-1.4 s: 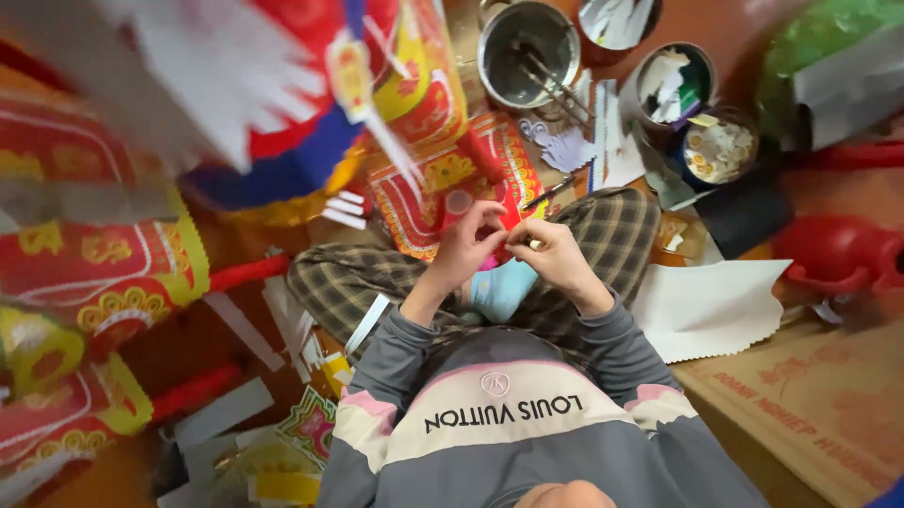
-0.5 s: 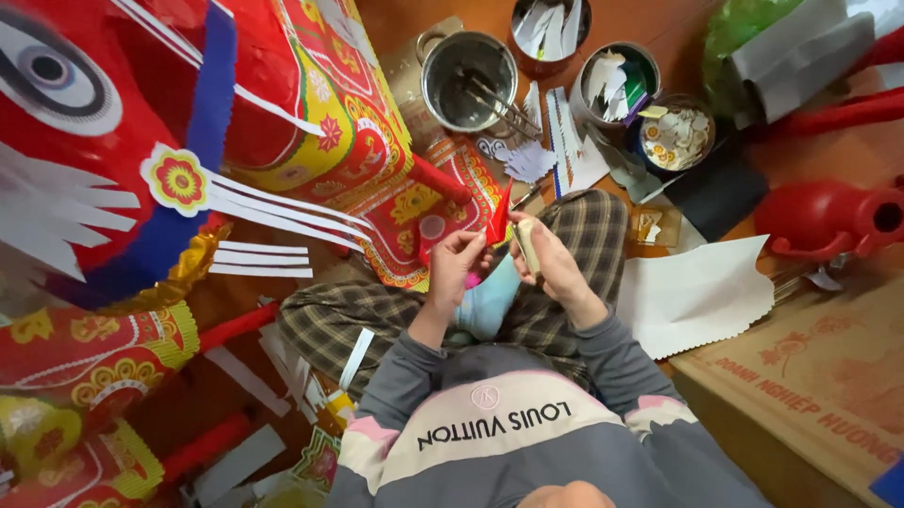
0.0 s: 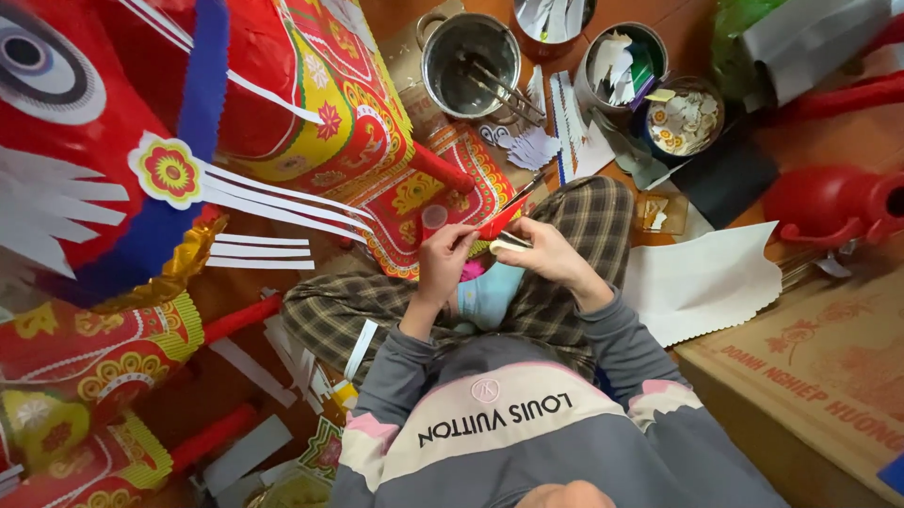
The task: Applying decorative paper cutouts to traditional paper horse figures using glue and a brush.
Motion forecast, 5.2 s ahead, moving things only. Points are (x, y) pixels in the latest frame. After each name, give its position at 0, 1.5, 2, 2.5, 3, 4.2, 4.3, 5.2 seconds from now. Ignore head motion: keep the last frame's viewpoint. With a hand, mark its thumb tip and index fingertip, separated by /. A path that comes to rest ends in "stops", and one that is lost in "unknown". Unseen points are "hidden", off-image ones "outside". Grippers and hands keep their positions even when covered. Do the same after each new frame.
red paper horse ear: (500, 222) (438, 255) (422, 249) (412, 251) (420, 227) (504, 258) (510, 259) (515, 261)
small cream stapler: (511, 244) (535, 176) stops
thin glue brush: (497, 93) (497, 93) (481, 73) (447, 88) (487, 224) (454, 104) stops
left hand: (480, 234)/(480, 231) (434, 249)/(441, 252) (415, 255)/(420, 248) (426, 269)/(415, 243) (433, 241)/(416, 217) (499, 265)/(507, 257) (498, 261)/(508, 254) (504, 263)/(513, 254)
right hand: (497, 260)/(501, 237) (440, 139)/(434, 117) (491, 98)/(492, 100) (475, 122)/(466, 114) (530, 247)/(514, 234) (509, 257)/(512, 251) (540, 246)/(544, 242) (666, 212)/(671, 208)

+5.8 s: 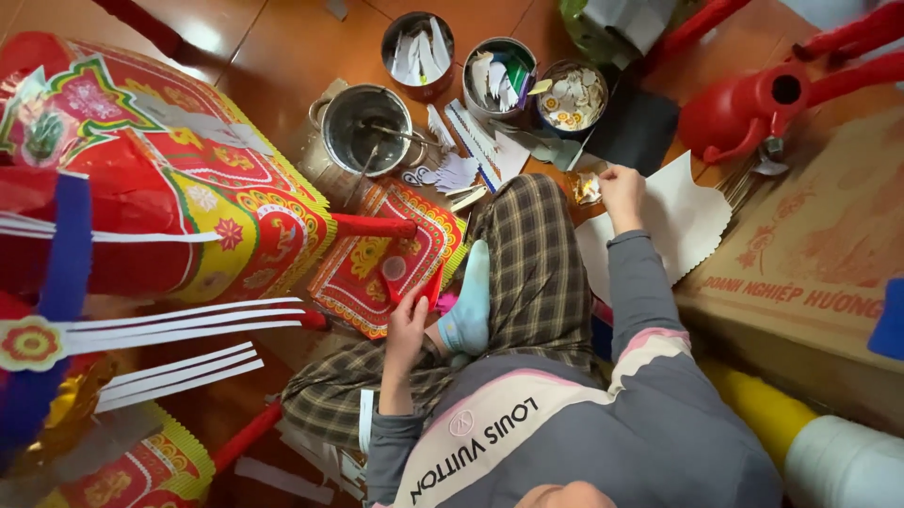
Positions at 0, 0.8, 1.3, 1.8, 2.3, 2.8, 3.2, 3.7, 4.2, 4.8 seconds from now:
red paper horse ear: (429, 288) (435, 282) (429, 284) (411, 276) (410, 283) (410, 276) (410, 275) (394, 303) hidden hidden
red paper horse ear: (390, 289) (390, 289) (390, 289) (390, 289) hidden hidden hidden hidden hidden (418, 280)
small gold foil cutout: (586, 185) (452, 245) (425, 283) (402, 291) (401, 288) (398, 280) (399, 276) hidden hidden hidden
left hand: (423, 298)/(425, 280) (418, 293)/(435, 274) (404, 309)/(411, 292) (408, 306)/(384, 280) (396, 297)/(392, 289) (394, 296)/(392, 291) (395, 299)/(392, 291) (379, 312)/(377, 304) (392, 302)/(376, 301) (405, 300)/(390, 286)
right hand: (601, 177)/(597, 175) (471, 242)/(467, 238) (426, 275)/(409, 268) (403, 297)/(402, 290) (391, 289)/(390, 285) (390, 287)/(397, 250) (389, 288)/(388, 241) (396, 270)/(395, 227) (403, 279)/(396, 252) (402, 290)/(391, 276)

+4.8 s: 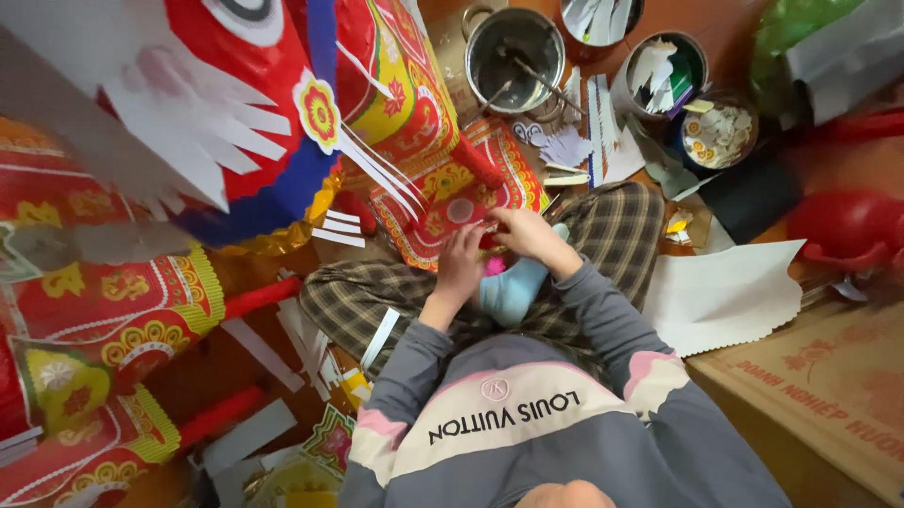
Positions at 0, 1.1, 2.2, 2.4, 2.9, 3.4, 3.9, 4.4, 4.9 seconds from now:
red paper horse ear: (484, 234) (451, 237) (470, 215) (468, 220) (500, 242) (531, 249) (539, 247) (528, 242) (526, 230)
thin glue brush: (493, 97) (511, 109) (518, 224) (555, 158) (515, 96) stops
small gold foil cutout: hidden hidden hidden hidden hidden hidden (697, 221) (693, 229) (578, 222)
left hand: (486, 249)/(482, 230) (452, 251)/(453, 236) (484, 229)/(471, 210) (480, 233)/(471, 217) (504, 244)/(508, 235) (534, 254)/(540, 243) (539, 255)/(543, 243) (530, 253)/(534, 237) (532, 249)/(526, 222)
right hand: (493, 239)/(487, 221) (540, 150)/(528, 131) (584, 241)/(571, 234) (590, 187)/(582, 184) (518, 239)/(519, 237) (646, 224)/(651, 229) (685, 231)/(686, 230) (703, 244)/(703, 220) (576, 237)/(590, 207)

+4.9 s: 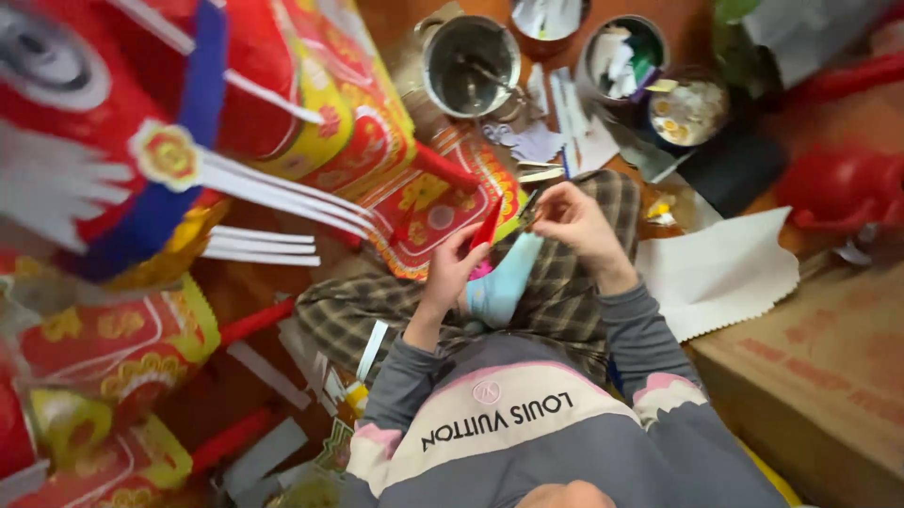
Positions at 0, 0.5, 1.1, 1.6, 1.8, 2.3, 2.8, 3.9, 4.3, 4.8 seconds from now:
red paper horse ear: (486, 227) (470, 232) (465, 231) (460, 232) (456, 234) (438, 243) hidden (447, 254) (454, 250) (456, 256)
thin glue brush: (472, 93) (472, 93) (472, 93) (472, 93) (472, 93) (472, 93) (472, 93) (472, 93) (480, 89) (461, 108)
small gold foil cutout: (531, 213) (483, 224) (475, 223) (469, 224) (465, 226) hidden hidden hidden hidden hidden
left hand: (488, 245)/(481, 219) (474, 248)/(471, 233) (464, 248)/(462, 242) (462, 250)/(460, 248) (464, 255)/(448, 233) (444, 258)/(440, 256) (405, 236)/(405, 239) (450, 255)/(451, 256) (455, 251)/(457, 252) (458, 257)/(460, 256)
right hand: (531, 229)/(542, 197) (469, 237)/(477, 185) (477, 228)/(483, 186) (471, 233)/(472, 185) (473, 229)/(472, 185) (463, 222)/(470, 185) (464, 229)/(461, 215) (501, 116)/(491, 112) (509, 133)/(499, 125) (484, 137)/(478, 130)

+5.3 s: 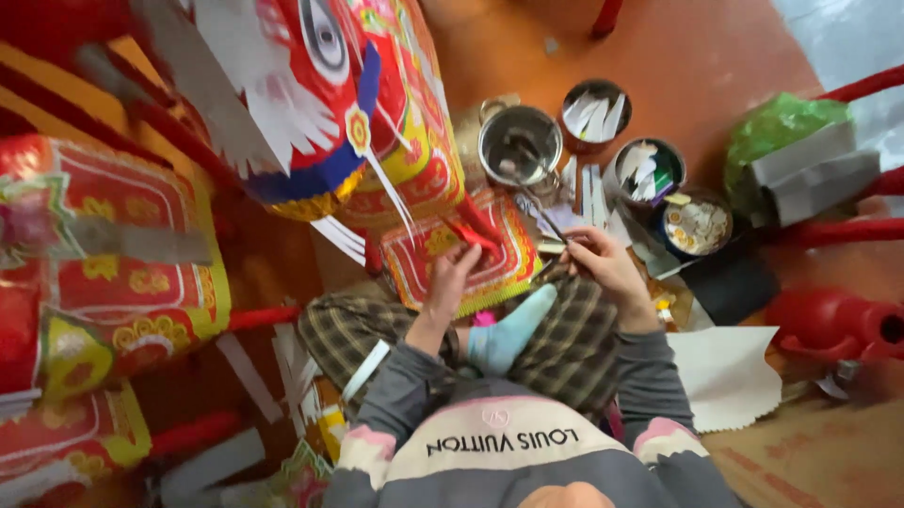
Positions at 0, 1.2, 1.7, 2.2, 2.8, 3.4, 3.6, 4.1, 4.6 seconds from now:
red paper horse ear: (463, 233) (441, 241) (438, 240) (430, 245) (438, 271) (353, 297) (176, 273) outside outside
red paper horse ear: (482, 244) (456, 258) (452, 252) (444, 258) (450, 260) (493, 166) (445, 4) outside outside
thin glue brush: (540, 212) (512, 260) (506, 265) (507, 269) (508, 164) (507, 200) (507, 216) stops
small gold foil cutout: hidden hidden hidden hidden hidden (498, 161) (467, 113) outside outside
left hand: (481, 246)/(483, 242) (451, 262)/(456, 266) (450, 267)/(452, 278) (438, 267)/(443, 278) (461, 279)/(457, 280) (369, 302)/(361, 278) (203, 285)/(155, 264) outside unknown
right hand: (568, 244)/(560, 230) (555, 281)/(545, 271) (549, 291)/(537, 282) (544, 290)/(537, 280) (515, 209)/(508, 195) (471, 214)/(487, 203) (433, 84)/(445, 68) outside outside

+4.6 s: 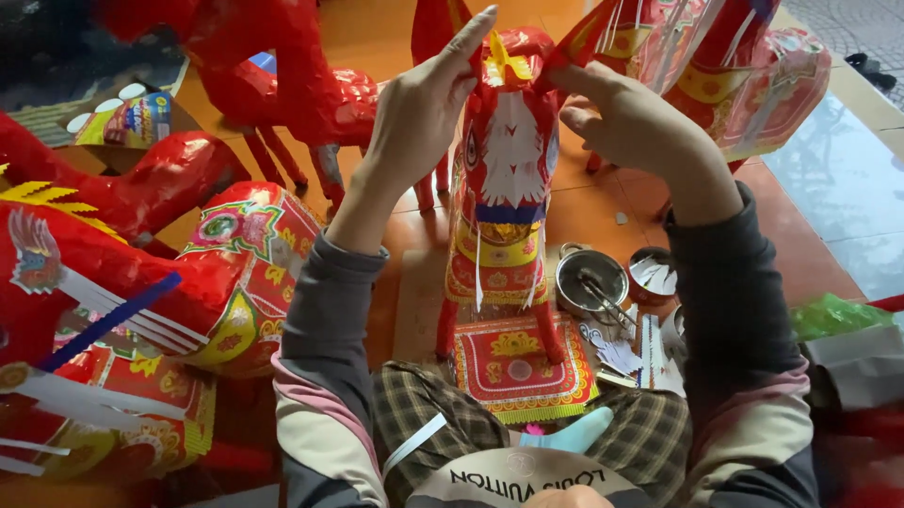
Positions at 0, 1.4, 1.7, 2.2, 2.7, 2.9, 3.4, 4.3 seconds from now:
red paper horse ear: (581, 38) (576, 45) (566, 39) (554, 45) (561, 43) (561, 45) (562, 46) hidden
small gold foil cutout: (588, 30) (582, 36) (570, 32) (555, 37) (562, 34) (564, 35) (564, 38) hidden
left hand: (476, 80)/(475, 20) (488, 102)/(505, 44) (493, 108)/(510, 58) (493, 109)/(505, 51) (514, 113)/(503, 63) (498, 90)/(501, 34) (525, 58)/(509, 12) unknown
right hand: (565, 109)/(543, 81) (575, 114)/(539, 64) (554, 107)/(536, 84) (566, 108)/(531, 90) (563, 102)/(552, 104) (547, 103)/(549, 98) (550, 115)/(542, 90) (614, 207)/(611, 192)

